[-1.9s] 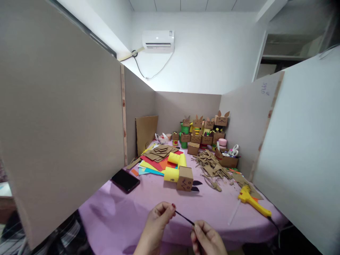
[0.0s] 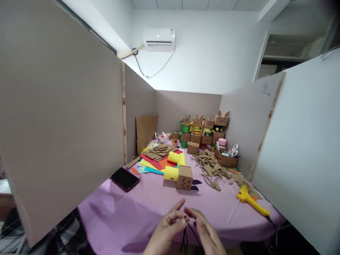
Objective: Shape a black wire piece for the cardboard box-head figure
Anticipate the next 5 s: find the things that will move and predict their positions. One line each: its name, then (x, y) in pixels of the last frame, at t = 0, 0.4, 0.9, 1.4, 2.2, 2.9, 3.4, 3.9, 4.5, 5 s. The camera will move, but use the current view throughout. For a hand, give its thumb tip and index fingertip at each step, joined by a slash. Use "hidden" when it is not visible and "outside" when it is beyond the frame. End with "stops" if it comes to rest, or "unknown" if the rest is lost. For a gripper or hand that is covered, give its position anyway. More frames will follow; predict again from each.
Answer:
thin black wire: (189, 229) (186, 220) (187, 198) (189, 193) hidden hidden hidden hidden (192, 197) (192, 198)
left hand: (187, 220)/(187, 221) (181, 211)/(180, 215) (182, 191)/(179, 193) (182, 189)/(178, 187) (191, 201)/(197, 198) (190, 199)/(195, 200) (189, 199)/(193, 204) (191, 200)/(194, 205) (190, 195)/(193, 199) (192, 195)/(192, 200)
right hand: (197, 217)/(186, 214) (192, 223)/(188, 239) (193, 198)/(192, 206) (192, 193)/(195, 201) (192, 197)/(192, 203) (192, 198)/(191, 202) (192, 198)/(191, 202) (191, 198)/(192, 203) (193, 196)/(193, 198) (191, 198)/(189, 202)

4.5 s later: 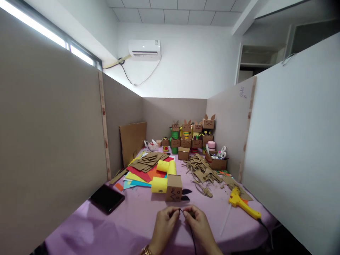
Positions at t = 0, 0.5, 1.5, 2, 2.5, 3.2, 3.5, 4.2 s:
thin black wire: (182, 212) (182, 213) (174, 207) (174, 209) (176, 209) (181, 215) (179, 215) (180, 211)
left hand: (179, 210)/(183, 214) (181, 210)/(182, 216) (171, 204)/(173, 203) (168, 200)/(168, 203) (165, 200)/(165, 199) (179, 214)/(186, 212) (176, 211)/(181, 211) (177, 207)/(177, 212)
right hand: (183, 211)/(183, 213) (181, 213)/(180, 219) (176, 208)/(176, 219) (179, 206)/(180, 215) (182, 207)/(184, 218) (180, 209)/(181, 218) (178, 212)/(180, 214) (181, 209)/(183, 215)

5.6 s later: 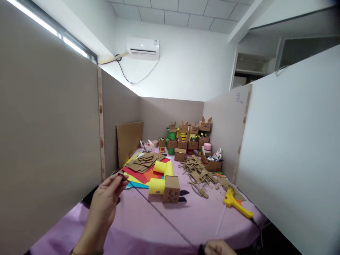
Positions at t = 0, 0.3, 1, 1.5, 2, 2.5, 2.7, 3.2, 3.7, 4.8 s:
thin black wire: (162, 215) (168, 226) (167, 229) (183, 238) (185, 236) (183, 236) (186, 240) (186, 238) (183, 233) (186, 235)
left hand: (122, 177)/(122, 175) (143, 184)/(142, 184) (162, 205)/(165, 208) (180, 240)/(187, 248) (182, 237)/(190, 245) (180, 242)/(189, 226) (181, 245)/(190, 227) (178, 238)/(179, 253) (160, 236)/(164, 243) (186, 237)/(188, 250)

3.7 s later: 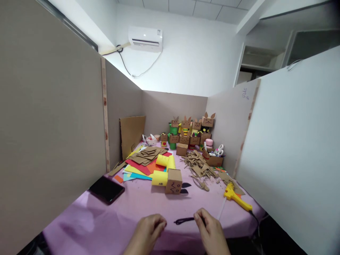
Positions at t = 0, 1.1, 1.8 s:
thin black wire: (184, 220) (188, 222) (189, 214)
left hand: (163, 222)/(167, 229) (188, 224)/(190, 235) (182, 217)/(179, 216)
right hand: (194, 212)/(196, 225) (188, 219)/(192, 229) (200, 208)/(204, 220)

